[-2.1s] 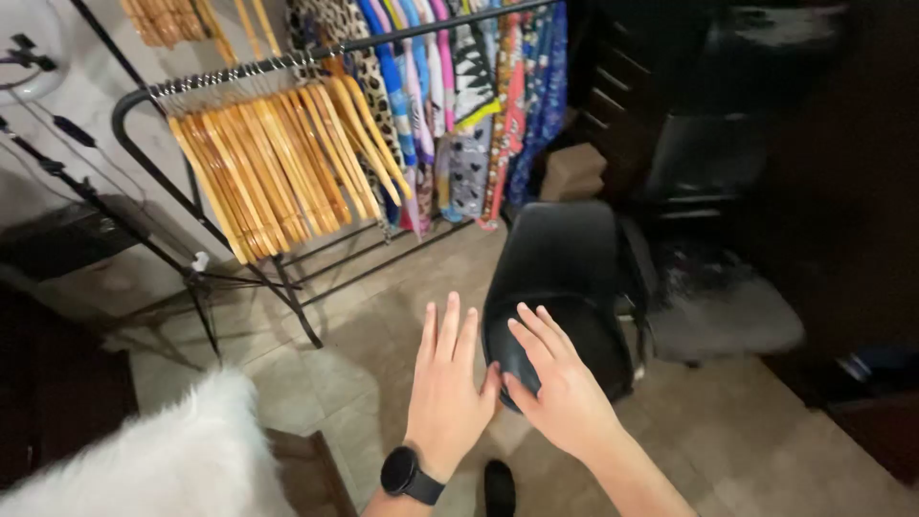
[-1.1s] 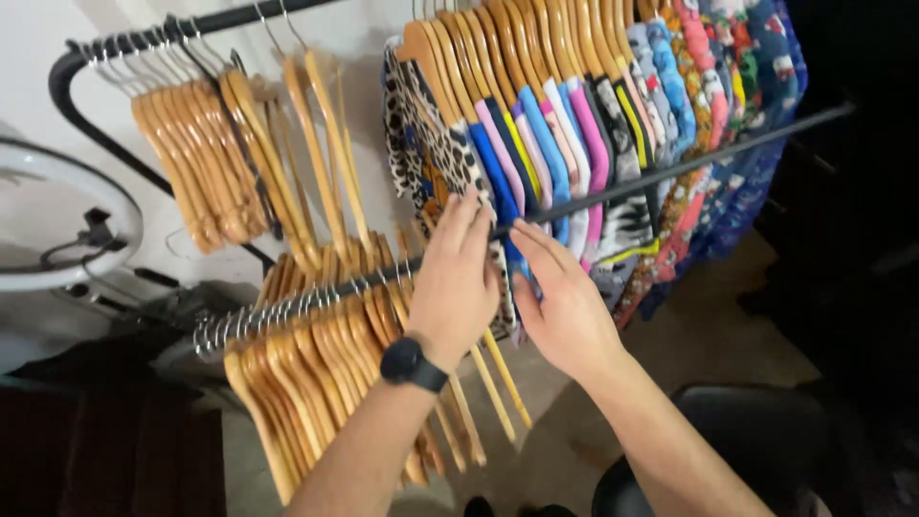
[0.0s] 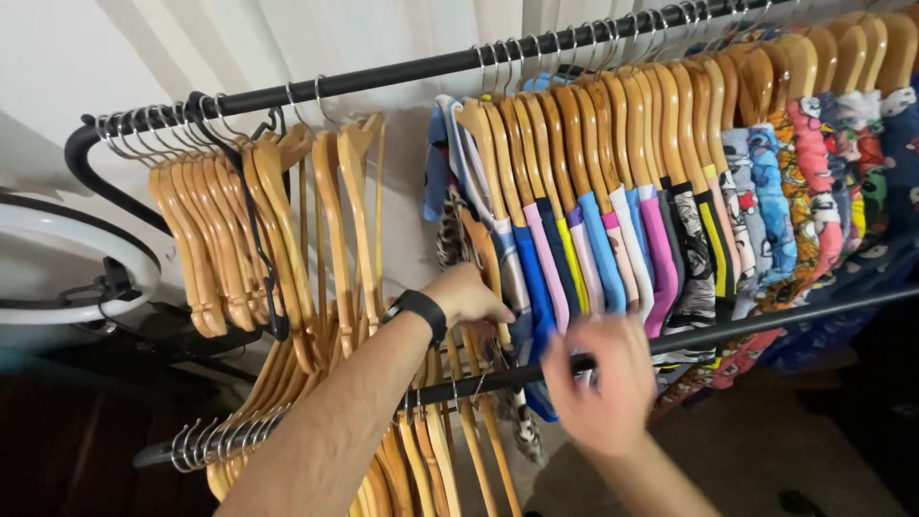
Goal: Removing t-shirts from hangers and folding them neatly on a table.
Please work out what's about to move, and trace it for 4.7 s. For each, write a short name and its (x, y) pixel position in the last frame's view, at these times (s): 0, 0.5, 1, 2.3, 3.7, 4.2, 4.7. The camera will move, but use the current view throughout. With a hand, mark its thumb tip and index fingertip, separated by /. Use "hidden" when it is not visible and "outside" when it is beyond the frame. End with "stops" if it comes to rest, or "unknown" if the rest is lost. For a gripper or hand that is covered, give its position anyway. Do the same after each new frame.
leopard-print Garfield t-shirt: (488, 316) (522, 460) (538, 460) outside (544, 422) (534, 460) (529, 444)
wooden hanger: (484, 258) (505, 313) (549, 428) outside outside (531, 387) (536, 403)
left hand: (509, 318)/(508, 303) (516, 339)/(500, 342) (513, 387)/(498, 379) (536, 468)/(561, 461) (513, 438)/(518, 429) (484, 427)/(491, 415) (494, 456)/(501, 442)
right hand: (557, 332)/(572, 332) (512, 379)/(515, 342) (562, 479)/(570, 461) outside outside (538, 418)/(554, 421) (531, 484)/(536, 467)

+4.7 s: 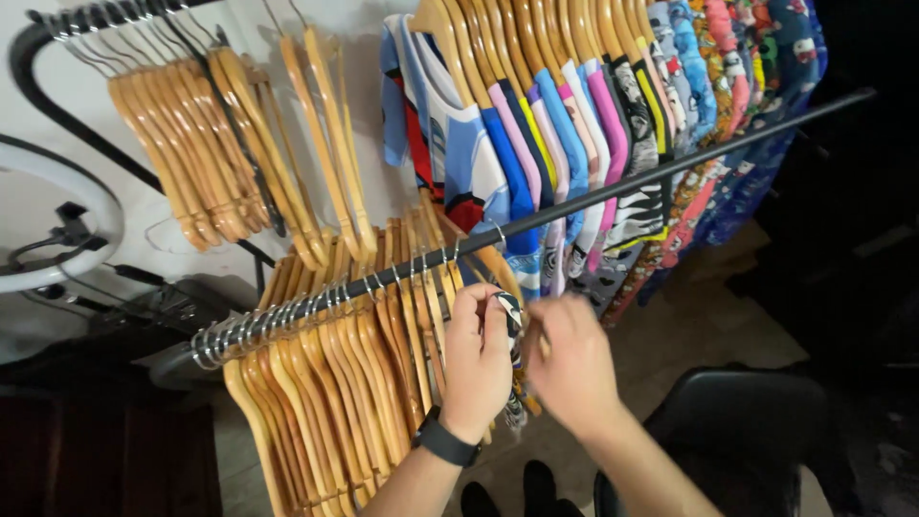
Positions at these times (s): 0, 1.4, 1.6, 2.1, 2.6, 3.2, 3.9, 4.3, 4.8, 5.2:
leopard-print Garfield t-shirt: (513, 352) outside outside outside outside outside outside outside outside outside
left hand: (495, 303)/(499, 294) outside outside unknown
right hand: (530, 323)/(532, 305) outside outside outside outside outside outside outside outside outside

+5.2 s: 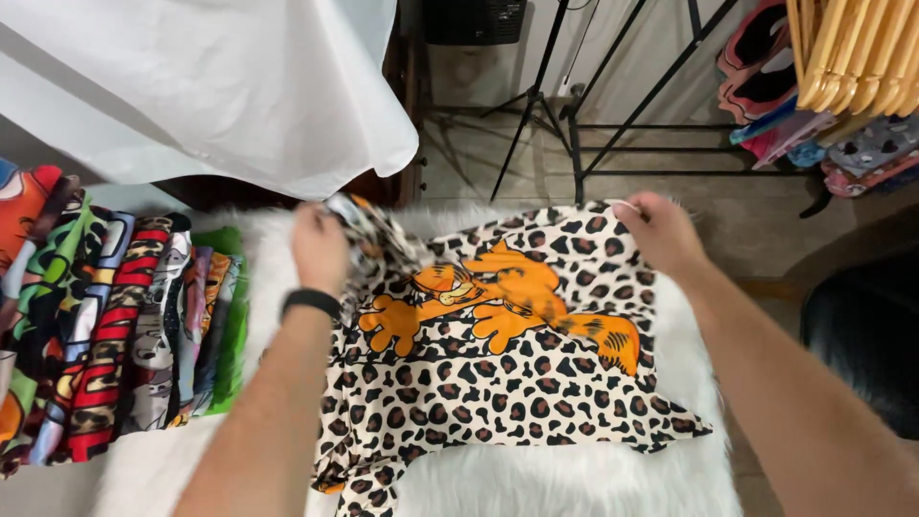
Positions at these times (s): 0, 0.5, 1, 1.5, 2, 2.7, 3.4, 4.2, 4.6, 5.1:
leopard-print Garfield t-shirt: (481, 337) (470, 322) (471, 305) (479, 302) (479, 338) (473, 335) (472, 333) (472, 336) (476, 365) (470, 334)
left hand: (326, 214)/(326, 212) (204, 183)/(196, 172) (167, 127)/(168, 123) (218, 68)/(227, 68) (305, 318)/(307, 318) (343, 483)/(339, 448) (345, 427)/(356, 400) (334, 438)/(328, 414) (286, 514)/(310, 483) (376, 373)/(381, 344)
right hand: (617, 209)/(624, 214) (668, 224)/(666, 215) (717, 200)/(741, 203) (737, 200)/(762, 209) (683, 334)/(687, 322) (665, 422)/(667, 387) (651, 423)/(643, 403) (684, 420)/(674, 413) (680, 474)/(678, 462) (659, 383)/(701, 387)

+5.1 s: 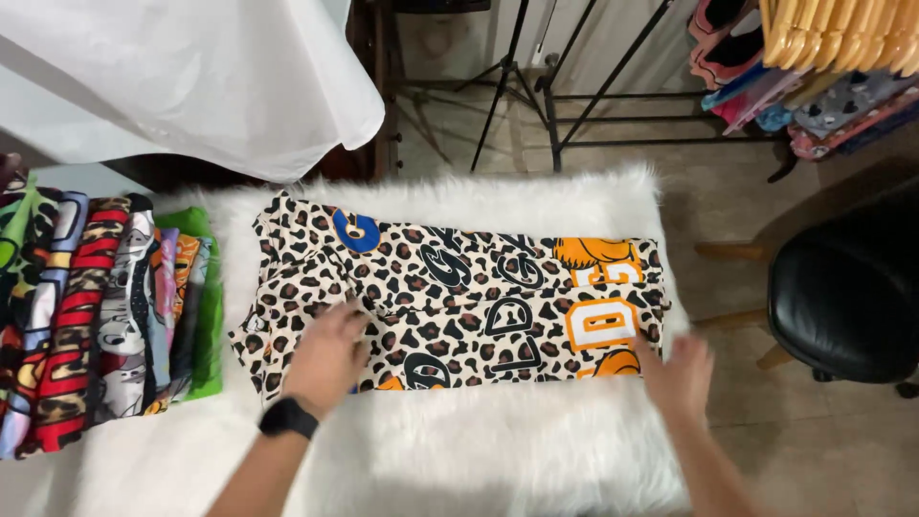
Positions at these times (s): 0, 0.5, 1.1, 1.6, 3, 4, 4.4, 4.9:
leopard-print Garfield t-shirt: (452, 304) (448, 303) (384, 303) (387, 297) (420, 301) (473, 325) (467, 331) (489, 371)
left hand: (359, 347)/(363, 319) (380, 390)/(361, 354) (312, 409)/(308, 406) (305, 355)/(300, 354) (397, 406)/(398, 362) (444, 320)/(453, 311) (457, 356)/(461, 327) (414, 432)/(434, 364)
right hand: (637, 342)/(676, 343) (634, 331)/(636, 331) (421, 368)/(426, 334) (456, 348)/(455, 328) (376, 236)/(386, 236) (519, 342)/(519, 320) (566, 320)/(565, 313) (586, 363)/(558, 318)

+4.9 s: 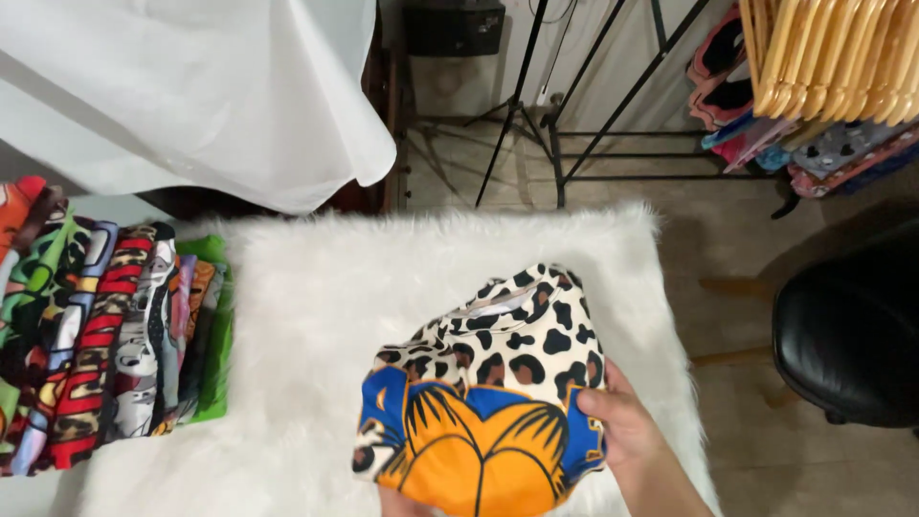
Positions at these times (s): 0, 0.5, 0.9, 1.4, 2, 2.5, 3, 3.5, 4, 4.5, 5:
leopard-print Garfield t-shirt: (485, 402) (494, 387) (502, 425) (529, 417) (432, 402) outside outside hidden hidden hidden hidden
left hand: (410, 462)/(432, 394) (443, 402)/(406, 342) (436, 449)/(430, 418) (435, 437)/(424, 430) (359, 471)/(360, 433) outside outside (448, 472)/(448, 412) outside outside outside
right hand: (580, 397)/(555, 351) (561, 397)/(568, 315) (570, 416)/(563, 384) (595, 364)/(589, 339) (510, 331)/(497, 303) outside outside (489, 476)/(507, 437) outside outside outside

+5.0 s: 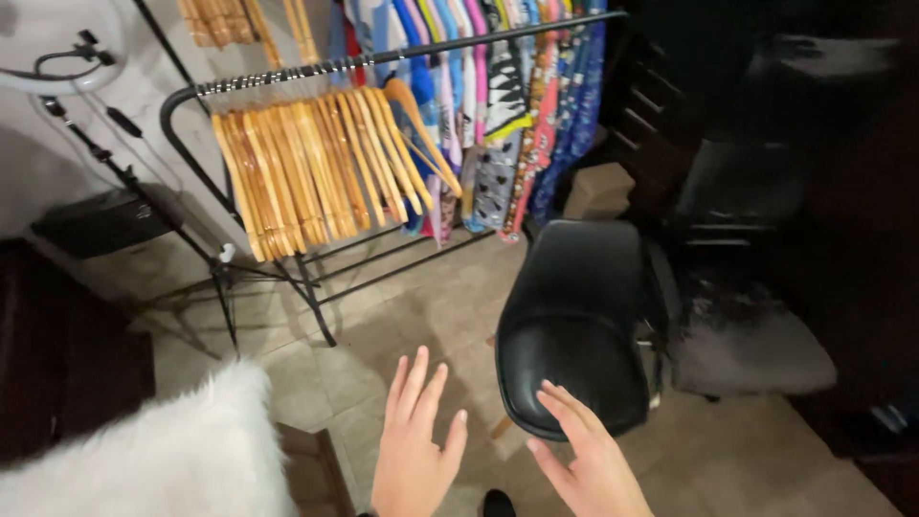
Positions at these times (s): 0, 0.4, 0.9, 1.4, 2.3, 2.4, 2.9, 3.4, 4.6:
wooden hanger: (416, 129) (416, 129) (405, 108) hidden hidden hidden hidden hidden hidden
light blue, white and red t-shirt: (359, 36) (359, 36) (359, 36) (359, 36) (368, 22) (369, 51) (443, 191) (478, 238) (484, 173)
wooden hanger: hidden outside outside outside outside (382, 13) (437, 131) (479, 177) (536, 148)
left hand: (461, 415)/(443, 366) (369, 350)/(341, 318) (345, 139)/(332, 108) (375, 79)/(372, 71) (368, 77)/(372, 71) (370, 75)/(373, 70) (365, 77)/(372, 58) (411, 145)/(423, 115) (406, 134)/(408, 136)
right hand: (535, 443)/(546, 392) (458, 271)/(463, 226) (403, 116)/(408, 85) (402, 91)/(399, 69) (400, 78)/(396, 65) (419, 113)/(411, 96) (491, 210)/(481, 199) (561, 265)/(553, 251) (570, 186)/(577, 176)

